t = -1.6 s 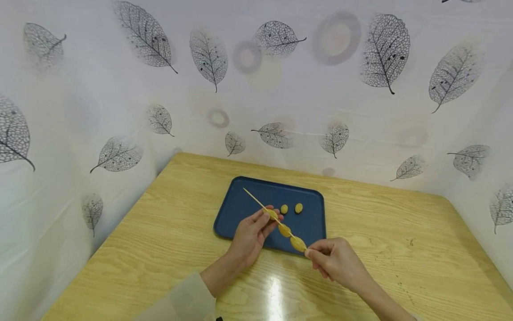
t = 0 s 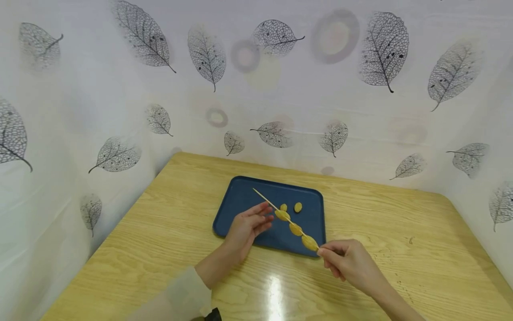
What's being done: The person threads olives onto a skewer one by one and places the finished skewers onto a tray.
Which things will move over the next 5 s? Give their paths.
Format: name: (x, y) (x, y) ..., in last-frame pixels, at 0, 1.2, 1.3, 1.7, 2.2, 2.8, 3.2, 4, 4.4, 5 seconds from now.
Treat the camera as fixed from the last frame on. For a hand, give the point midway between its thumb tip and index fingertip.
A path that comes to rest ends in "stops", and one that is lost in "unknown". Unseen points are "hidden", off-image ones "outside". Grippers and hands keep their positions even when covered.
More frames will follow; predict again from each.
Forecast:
wooden skewer with olives: (288, 221) (322, 220) (322, 220) (321, 220) (321, 221) (311, 228) (303, 229) stops
yellow-green olive: (282, 215) (317, 216) (317, 216) (316, 216) (316, 217) (306, 224) (300, 226) (297, 226) stops
yellow-green olive: (284, 207) (284, 208) (284, 208) (284, 207) (277, 199) (261, 195) (261, 195) (263, 196) (266, 198) (269, 199)
left hand: (266, 210) (284, 205) (285, 205) (286, 206) (278, 196) (261, 193) (260, 194) (261, 194) (265, 196) (268, 198)
right hand: (319, 258) (351, 260) (352, 260) (350, 259) (351, 261) (346, 270) (341, 270) (337, 269) (335, 269) (332, 269)

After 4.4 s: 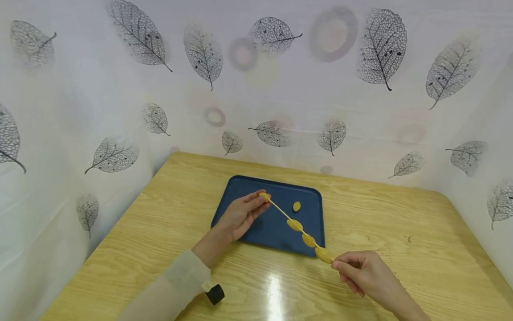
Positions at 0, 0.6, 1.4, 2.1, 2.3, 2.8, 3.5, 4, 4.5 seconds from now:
yellow-green olive: (265, 197) (267, 199) (269, 200) (270, 202) (270, 203) (272, 203) (274, 205) stops
left hand: (264, 195) (267, 197) (268, 199) (269, 201) (270, 201) (270, 203) (272, 204) stops
right hand: (333, 269) (330, 268) (329, 267) (325, 266) (324, 266) stops

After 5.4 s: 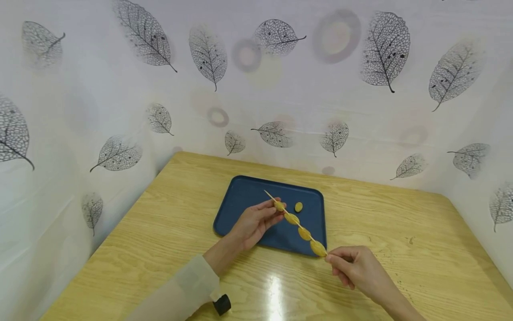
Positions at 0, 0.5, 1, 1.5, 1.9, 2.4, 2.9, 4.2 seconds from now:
wooden skewer with olives: (296, 223) (308, 225) (332, 222) (338, 222) (339, 222) (338, 222) (333, 225) (310, 232)
yellow-green olive: (292, 218) (303, 220) (327, 217) (333, 217) (334, 216) (333, 216) (328, 220) (307, 230)
yellow-green olive: (279, 206) (291, 209) (316, 205) (322, 204) (323, 204) (322, 204) (317, 209) (293, 217)
yellow-green olive: (298, 207) (298, 207) (298, 207) (298, 207) (299, 207) (299, 206) (292, 201) (271, 196)
left hand: (277, 205) (280, 208) (288, 201) (295, 201) (299, 204) (301, 205) (295, 200) (272, 195)
right hand: (327, 264) (340, 264) (361, 261) (367, 262) (368, 263) (367, 262) (363, 266) (348, 274)

